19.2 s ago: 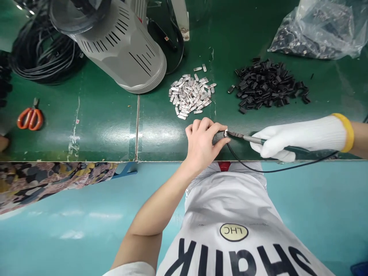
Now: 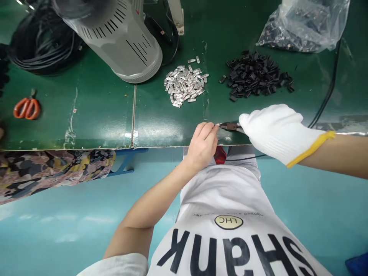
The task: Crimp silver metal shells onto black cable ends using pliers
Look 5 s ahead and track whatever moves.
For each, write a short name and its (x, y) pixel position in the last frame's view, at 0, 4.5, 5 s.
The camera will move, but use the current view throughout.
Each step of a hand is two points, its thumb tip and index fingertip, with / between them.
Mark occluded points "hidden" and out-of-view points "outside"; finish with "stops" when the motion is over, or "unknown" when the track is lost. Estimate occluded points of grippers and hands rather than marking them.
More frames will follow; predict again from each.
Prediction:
metal pliers: (233, 126) (250, 200) (249, 202)
black cable with silver connector: (244, 159) (257, 163) (257, 164)
left hand: (214, 134)/(222, 127) (238, 204)/(231, 206) (236, 205)/(232, 206)
right hand: (250, 124)/(256, 126) (270, 196)/(272, 195) (283, 203)/(282, 205)

